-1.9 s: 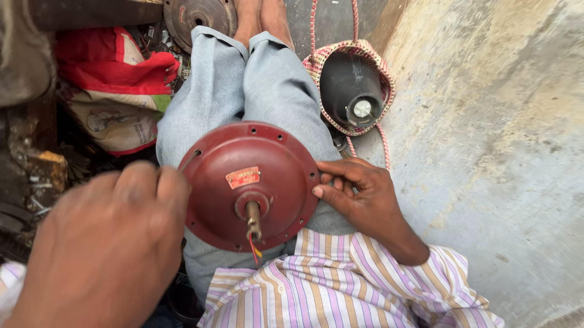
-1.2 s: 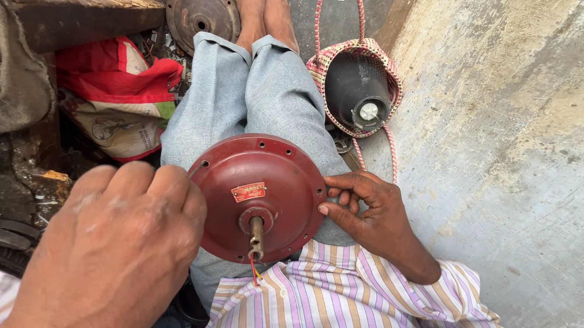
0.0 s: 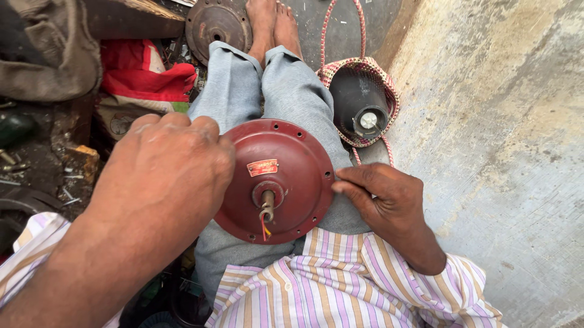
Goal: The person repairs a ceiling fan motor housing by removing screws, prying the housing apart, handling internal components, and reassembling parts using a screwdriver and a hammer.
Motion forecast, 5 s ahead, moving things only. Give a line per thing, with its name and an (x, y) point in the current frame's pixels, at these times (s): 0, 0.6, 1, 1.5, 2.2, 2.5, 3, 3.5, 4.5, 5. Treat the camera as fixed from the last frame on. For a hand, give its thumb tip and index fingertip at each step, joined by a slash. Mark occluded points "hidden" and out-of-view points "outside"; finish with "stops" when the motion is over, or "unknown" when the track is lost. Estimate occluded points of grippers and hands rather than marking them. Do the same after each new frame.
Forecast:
maroon fan motor housing: (270, 180) (266, 191) (265, 192) (265, 193) (266, 190) (268, 190) (266, 193) stops
left hand: (209, 166)/(203, 162) (225, 168)/(219, 165) (227, 161)/(222, 162) (231, 155)/(225, 150) (231, 158)/(230, 149) stops
right hand: (337, 188)/(342, 172) (332, 188)/(327, 180) (341, 191)/(321, 181) (334, 183)/(326, 176) (329, 183)/(323, 176) (328, 180)/(330, 173) (327, 182)/(323, 175) (325, 181)/(329, 171) (332, 177)/(324, 174) (327, 183)/(325, 178)

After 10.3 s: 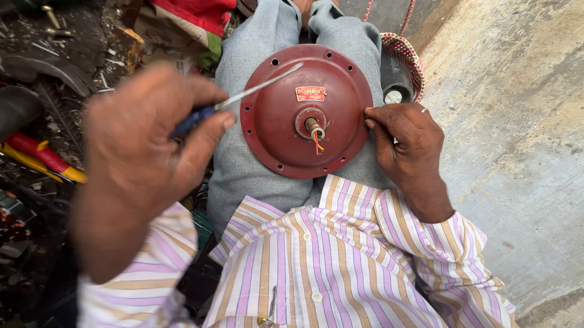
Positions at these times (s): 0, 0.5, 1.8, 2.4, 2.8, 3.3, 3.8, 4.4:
blue-handled screwdriver: (222, 105) (257, 186) hidden hidden hidden hidden (291, 183) (233, 41)
left hand: (229, 119)/(214, 100) (252, 203)/(245, 197) (309, 193)/(300, 189) (302, 202)/(299, 198) (294, 206)/(289, 202) (292, 208)/(290, 205) (284, 220)/(283, 210) (250, 47)/(239, 34)
right hand: (368, 119)/(370, 111) (369, 118)/(373, 110) (368, 121)/(371, 110) (365, 119)/(369, 109) (363, 119)/(369, 111) (366, 119)/(369, 112) (365, 119)/(374, 114) (366, 106)/(372, 102)

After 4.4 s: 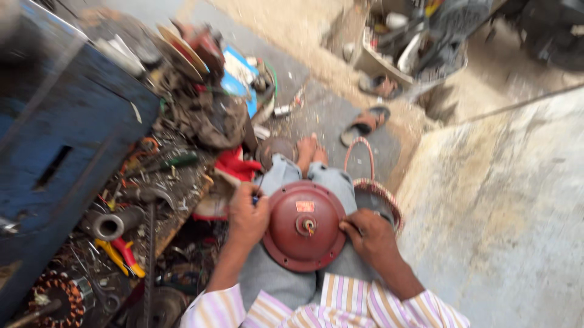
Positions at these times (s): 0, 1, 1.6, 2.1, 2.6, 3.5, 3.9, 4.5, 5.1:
blue-handled screwdriver: (256, 192) (267, 189) (267, 192) (267, 191) (265, 192) (272, 193) (280, 192) stops
left hand: (265, 195)/(260, 189) (277, 197)/(277, 190) (279, 199)/(278, 190) (280, 199)/(279, 190) (279, 203)/(278, 191) (281, 203)/(281, 196) (286, 200)/(284, 195) stops
right hand: (342, 225)/(346, 222) (283, 196)/(282, 188) (287, 197)/(281, 192) (291, 197)/(284, 192) (288, 198)/(283, 194) (304, 189)/(303, 186) stops

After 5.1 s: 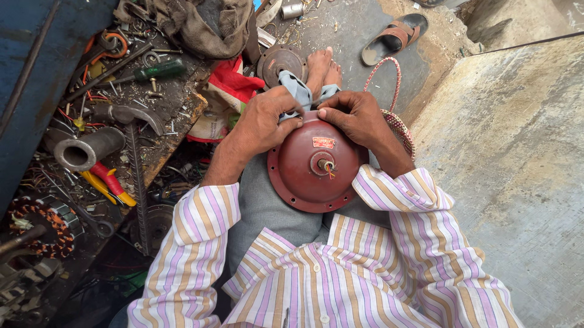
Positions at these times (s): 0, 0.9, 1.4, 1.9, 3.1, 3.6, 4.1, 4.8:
maroon fan motor housing: (318, 162) (318, 162) (317, 162) (317, 162) (318, 164) (317, 164) (320, 159) (310, 153)
blue-handled screwdriver: (294, 110) (294, 109) (294, 110) (294, 111) (140, 79) (107, 47) stops
left hand: (299, 123)/(300, 114) (298, 122)/(298, 114) (300, 122)/(299, 112) (295, 122)/(293, 116) (136, 92)/(140, 77) (144, 84)/(142, 81) (187, 98)/(185, 101) (290, 197)/(286, 199)
right hand: (321, 114)/(321, 112) (321, 114)/(322, 111) (322, 113)/(321, 111) (320, 113)/(321, 111) (317, 114)/(319, 111) (317, 114)/(318, 111) (328, 112)/(329, 103) (312, 193)/(313, 128)

